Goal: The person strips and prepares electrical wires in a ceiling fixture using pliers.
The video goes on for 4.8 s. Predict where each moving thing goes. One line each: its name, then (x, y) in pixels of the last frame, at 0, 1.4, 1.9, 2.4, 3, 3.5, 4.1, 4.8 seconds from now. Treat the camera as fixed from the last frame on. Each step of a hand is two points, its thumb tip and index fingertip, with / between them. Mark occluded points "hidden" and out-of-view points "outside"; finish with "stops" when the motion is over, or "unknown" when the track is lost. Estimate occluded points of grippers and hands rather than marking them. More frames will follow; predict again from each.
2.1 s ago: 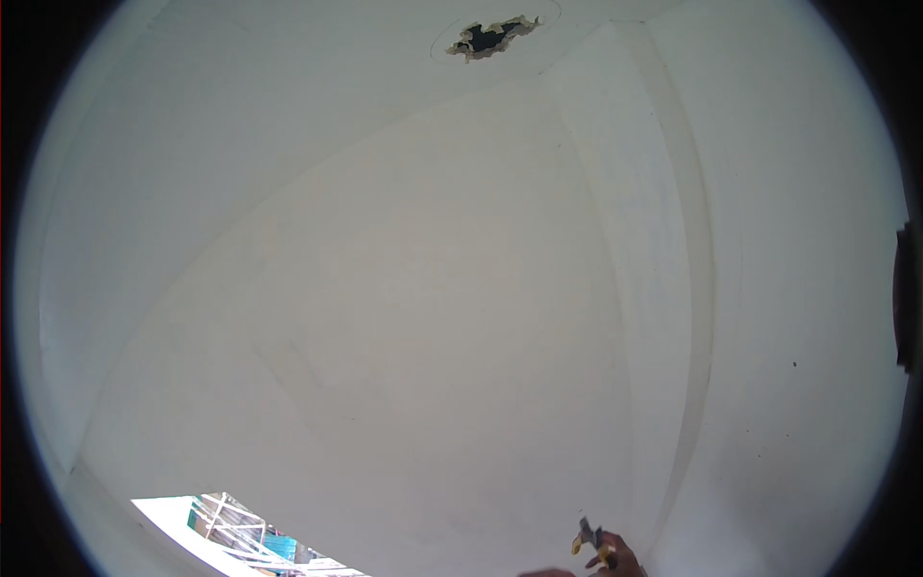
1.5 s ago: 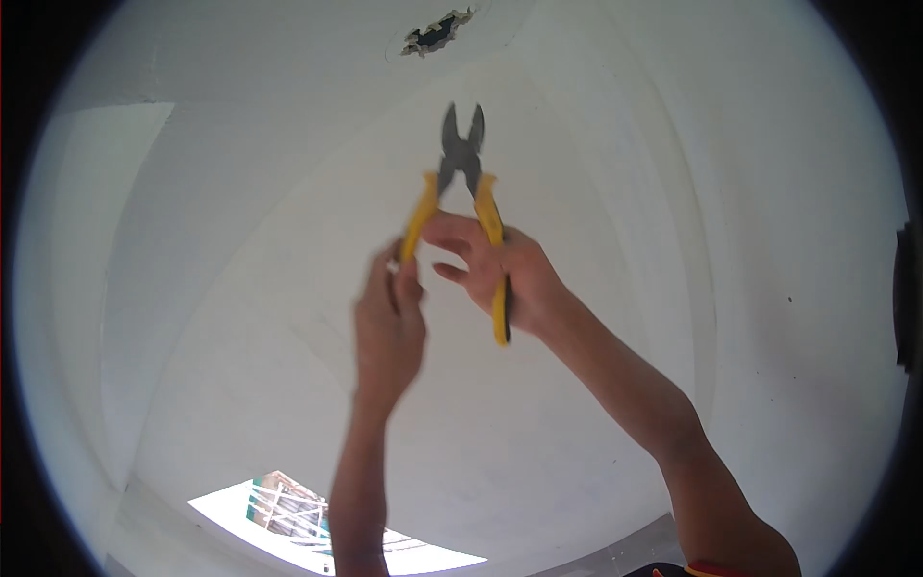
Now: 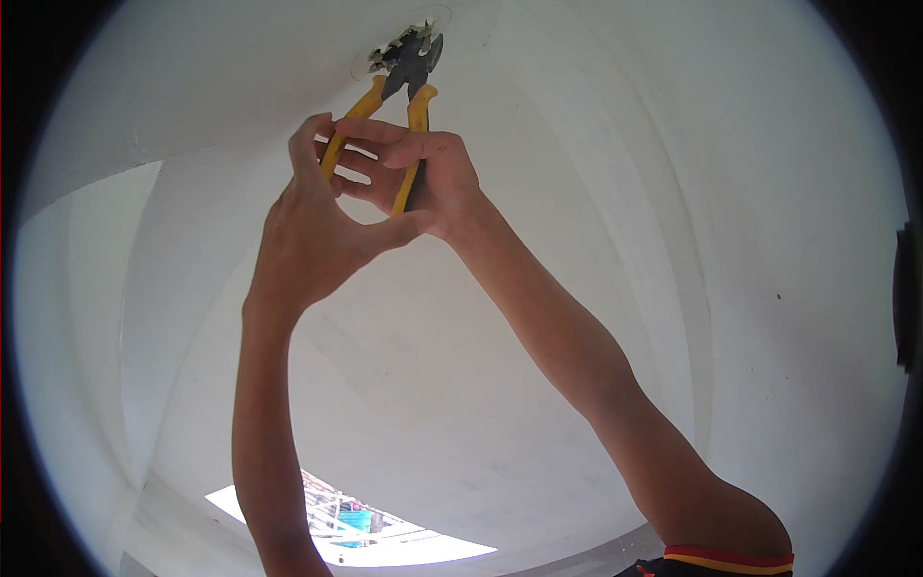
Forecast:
yellow-handled pliers: (397, 101) (396, 104) (397, 102) (394, 108) (392, 110) (389, 109) (420, 111) (460, 109)
left hand: (412, 222)/(326, 122) (310, 156)/(306, 143) (304, 157)/(308, 139) (320, 167)/(316, 153) (402, 238)/(324, 143) (386, 222)/(316, 132) (446, 226)/(357, 148) (526, 222)/(456, 168)
right hand: (393, 153)/(334, 125) (391, 159)/(334, 122) (389, 156)/(338, 121) (385, 155)/(340, 123) (387, 126)/(335, 123) (371, 141)/(321, 123) (418, 144)/(375, 128) (475, 134)/(474, 148)

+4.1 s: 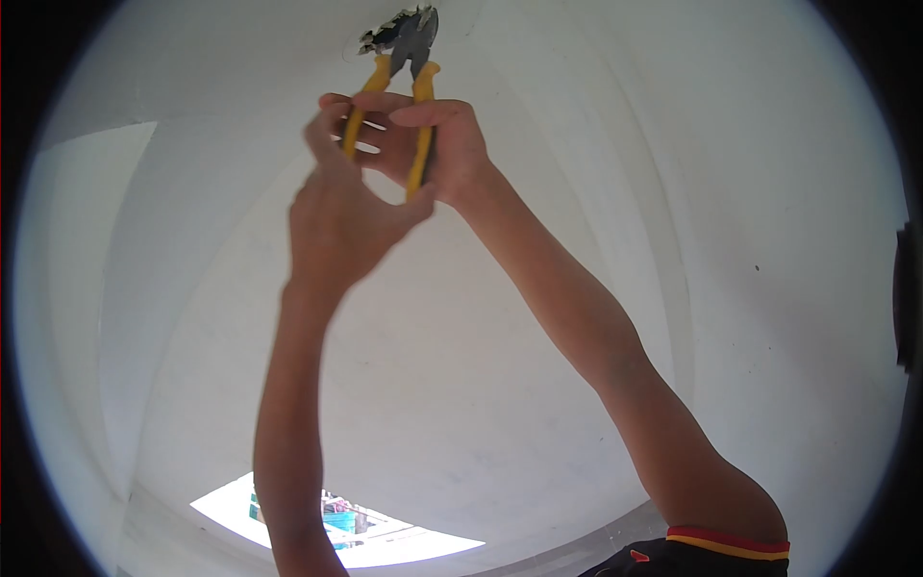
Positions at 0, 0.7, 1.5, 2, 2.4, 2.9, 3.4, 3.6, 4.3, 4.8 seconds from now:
yellow-handled pliers: (405, 78) (443, 79) (601, 438) (660, 499) (658, 493) (624, 486) (470, 113) (448, 84) (436, 59) (428, 71)
left hand: (426, 188)/(343, 112) (505, 188)/(437, 134) (411, 20)/(465, 28) (516, 56)/(505, 55) (615, 364)/(619, 317) (567, 466)/(566, 453) (453, 100)/(436, 77) (454, 54)/(440, 54) (447, 44)/(423, 36) (462, 62)/(425, 56)
right hand: (401, 109)/(362, 93) (457, 103)/(455, 116) (603, 471)/(591, 466) (657, 521)/(649, 517) (654, 513)/(651, 508) (628, 503)/(629, 496) (485, 163)/(461, 133) (470, 134)/(454, 118) (445, 112)/(444, 49) (447, 118)/(453, 96)

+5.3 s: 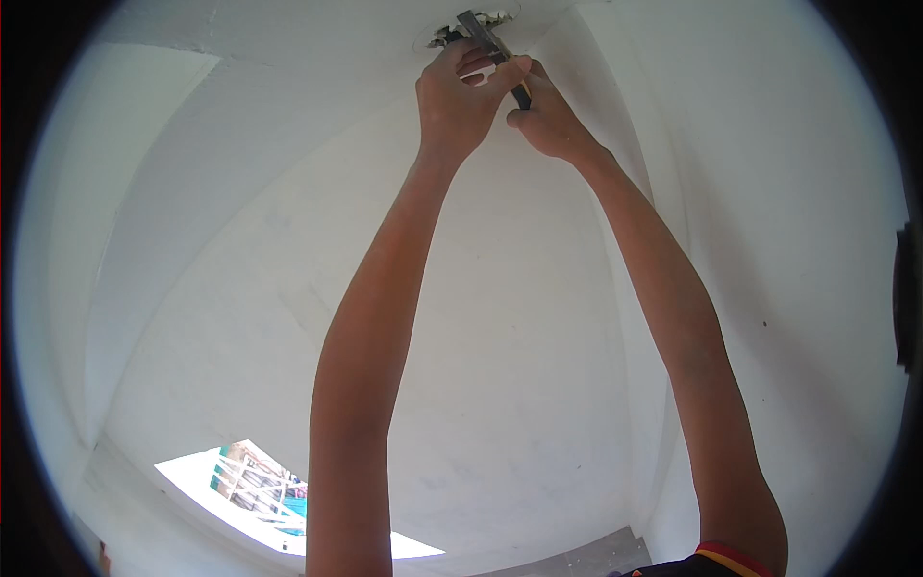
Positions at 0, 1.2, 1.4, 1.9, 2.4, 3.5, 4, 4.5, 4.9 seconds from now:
yellow-handled pliers: (503, 62) (496, 55) (499, 70) (495, 56) (517, 96) (632, 452) (640, 462) (643, 498) (601, 546)
left hand: (531, 63)/(498, 49) (505, 44)/(485, 46) (519, 53)/(493, 60) (510, 47)/(488, 48) (498, 54)/(501, 34) (453, 19)/(453, 11) (451, 40)/(460, 29) (608, 405)/(614, 371) (573, 551)/(577, 542)
right hand: (514, 115)/(498, 66) (502, 94)/(488, 58) (512, 129)/(508, 120) (500, 108)/(491, 71) (525, 156)/(506, 155) (626, 477)/(622, 474) (634, 483)/(628, 477) (643, 516)/(635, 511) (621, 554)/(619, 552)

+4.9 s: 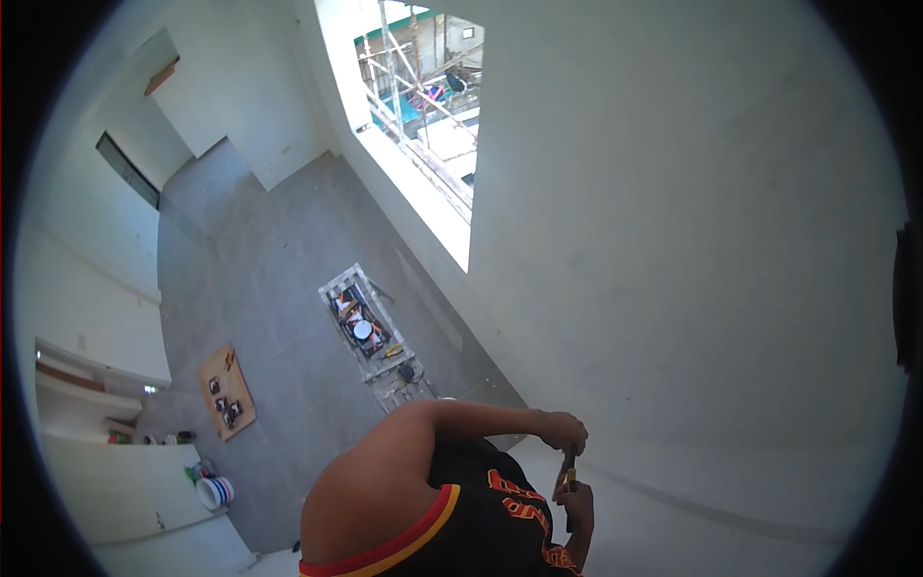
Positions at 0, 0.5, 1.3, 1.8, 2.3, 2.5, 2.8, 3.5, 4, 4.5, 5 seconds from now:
yellow-handled pliers: (567, 477) (525, 437) (495, 415) (491, 417) (502, 421) (511, 420) (575, 392) hidden hidden hidden hidden
left hand: (558, 453)/(569, 452) (508, 410)/(503, 416) (474, 401)/(475, 407) (473, 415)/(470, 424) (478, 405)/(474, 418) (477, 368)/(473, 385) (576, 251)/(579, 251) (749, 151)/(745, 142) (872, 201)/(879, 196) unknown
right hand: (559, 499)/(560, 494) (532, 455)/(532, 454) (503, 429)/(504, 426) (497, 423)/(490, 420) (504, 432)/(498, 424) (509, 438)/(510, 425) (565, 416)/(561, 400) unknown

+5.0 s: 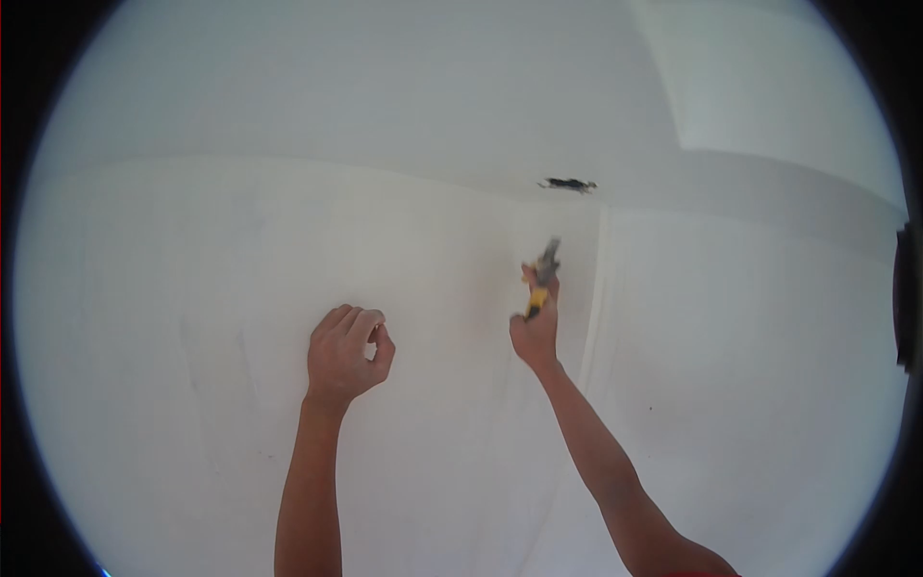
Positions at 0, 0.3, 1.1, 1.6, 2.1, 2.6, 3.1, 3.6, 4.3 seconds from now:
yellow-handled pliers: (539, 284) (540, 244) (558, 264) (547, 275) (554, 263) (553, 262) (543, 243) (548, 247) (553, 250)
left hand: (375, 326)/(378, 327) (376, 332)/(380, 333) (596, 281)/(559, 256) (597, 289)/(560, 283) (605, 278)/(574, 269) (570, 293)/(540, 278) (421, 360)/(427, 318) (414, 359)/(417, 322) (397, 354)/(404, 320)
right hand: (528, 319)/(530, 268) (528, 280)/(533, 232) (536, 297)/(546, 246) (513, 297)/(516, 259) (518, 295)/(515, 252) (547, 306)/(540, 281) (539, 278)/(537, 244) (543, 293)/(536, 262) (546, 302)/(531, 270)

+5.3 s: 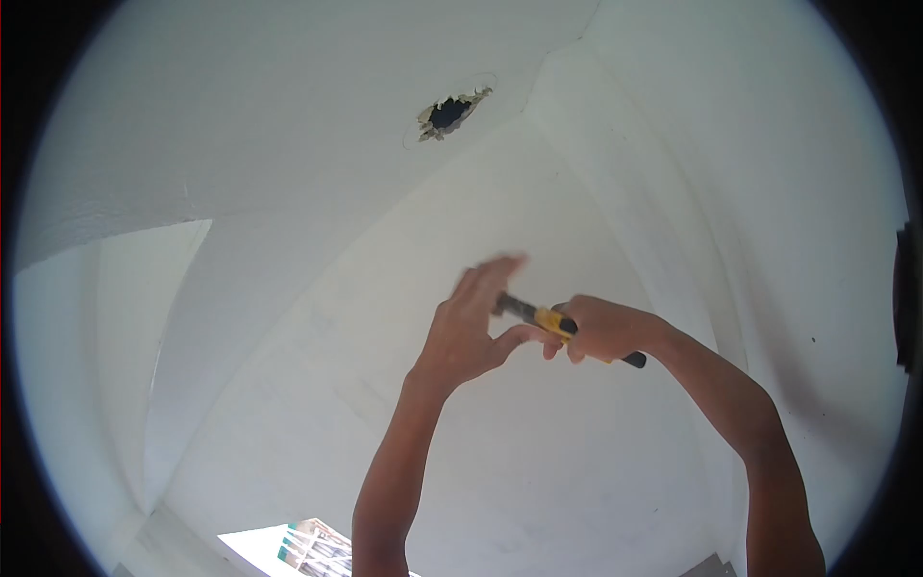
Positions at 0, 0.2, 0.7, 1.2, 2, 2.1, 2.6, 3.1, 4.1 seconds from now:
yellow-handled pliers: (554, 322) (557, 347) (489, 213) (443, 167) (452, 160) (455, 160) (459, 158) (481, 161) (546, 250)
left hand: (548, 335)/(523, 268) (518, 341)/(500, 316) (426, 301)/(398, 272) (403, 307)/(382, 289) (399, 306)/(383, 294) (398, 307)/(382, 294) (400, 306)/(384, 292) (404, 308)/(388, 293) (455, 278)/(417, 241)
right hand: (584, 358)/(558, 355) (580, 380)/(554, 377) (486, 275)/(450, 235) (431, 232)/(401, 190) (443, 220)/(411, 198) (446, 222)/(412, 200) (451, 218)/(415, 198) (481, 222)/(444, 203) (562, 293)/(556, 290)

